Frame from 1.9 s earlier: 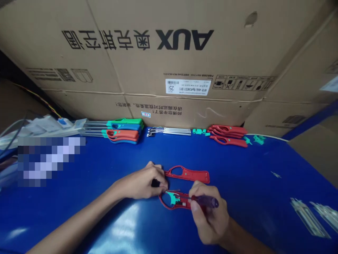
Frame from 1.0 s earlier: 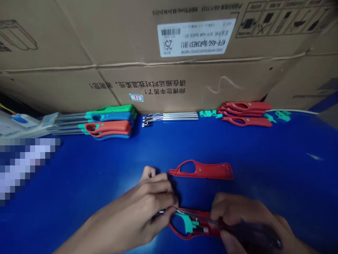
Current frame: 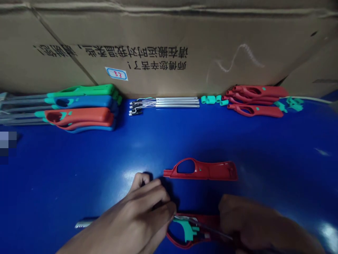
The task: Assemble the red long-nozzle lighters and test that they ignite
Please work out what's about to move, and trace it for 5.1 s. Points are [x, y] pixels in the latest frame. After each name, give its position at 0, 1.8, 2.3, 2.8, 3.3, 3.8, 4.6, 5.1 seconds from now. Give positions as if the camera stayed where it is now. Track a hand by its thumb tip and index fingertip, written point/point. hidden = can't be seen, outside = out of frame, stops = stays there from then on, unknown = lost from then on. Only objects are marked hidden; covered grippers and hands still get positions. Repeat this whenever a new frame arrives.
open red lighter body with green trigger and metal nozzle: [196, 230] [197, 230] [197, 233] [197, 235] [203, 253] [198, 249] [197, 250] [196, 236]
purple-handled screwdriver: [235, 240] hidden hidden [233, 245] outside [267, 253] [222, 245] [220, 231]
left hand: [172, 212]/[174, 226] [170, 221]/[178, 228] [169, 219]/[170, 237] [173, 222]/[174, 237] [166, 244]/[174, 237] [146, 246]/[154, 247] [143, 246]/[158, 253] [162, 243]/[166, 225]

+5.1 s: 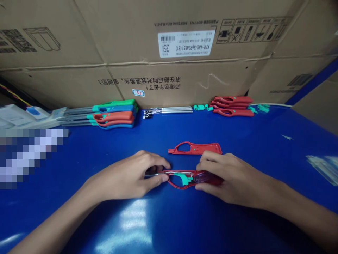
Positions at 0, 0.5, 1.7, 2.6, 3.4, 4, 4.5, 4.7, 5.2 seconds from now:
open red lighter body with green trigger and metal nozzle: [190, 179] [191, 180] [189, 183] [189, 183] [188, 179] [184, 177] [183, 179] [184, 180] [186, 181]
purple-handled screwdriver: [207, 177] [227, 151] [213, 173] [213, 172] [215, 169] [228, 145] [207, 158] [203, 161] [195, 164]
left hand: [168, 177]/[170, 175] [170, 180]/[169, 184] [166, 182]/[166, 188] [167, 183]/[167, 189] [168, 183]/[165, 187] [166, 172]/[168, 171] [166, 174]/[163, 171] [166, 174]/[163, 171] [170, 178]/[167, 175]
right hand: [200, 184]/[203, 181] [224, 156]/[220, 162] [209, 173]/[227, 177] [208, 174]/[227, 179] [214, 167]/[232, 176] [215, 150]/[226, 148] [202, 163]/[203, 162] [199, 163]/[195, 161] [186, 172]/[188, 179]

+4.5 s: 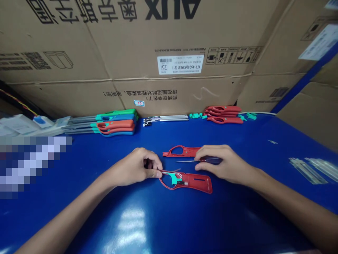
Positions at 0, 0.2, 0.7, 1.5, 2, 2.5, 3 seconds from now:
purple-handled screwdriver: [201, 161] [197, 164] [190, 166] stops
left hand: [164, 176]/[162, 174] [165, 176]/[162, 174] [169, 181]/[166, 178] [168, 180]/[165, 179] [167, 180]/[166, 179] [167, 180]/[165, 181] [166, 177]/[171, 181]
right hand: [196, 166]/[198, 164] [194, 165]/[190, 164] [183, 174]/[184, 181] [190, 179]/[189, 185] [193, 180]/[181, 185] [194, 180]/[185, 185] [197, 181]/[190, 187]

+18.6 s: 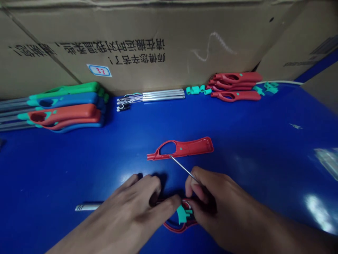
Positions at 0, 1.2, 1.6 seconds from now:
open red lighter body with green trigger and metal nozzle: [186, 214] [188, 202] [185, 212]
purple-handled screwdriver: [200, 183] [238, 151] [244, 142]
left hand: [137, 216]/[182, 199] [136, 208]/[177, 197] [149, 212]/[182, 204]
right hand: [198, 199]/[205, 202] [222, 163]/[246, 177] [250, 142]/[245, 139]

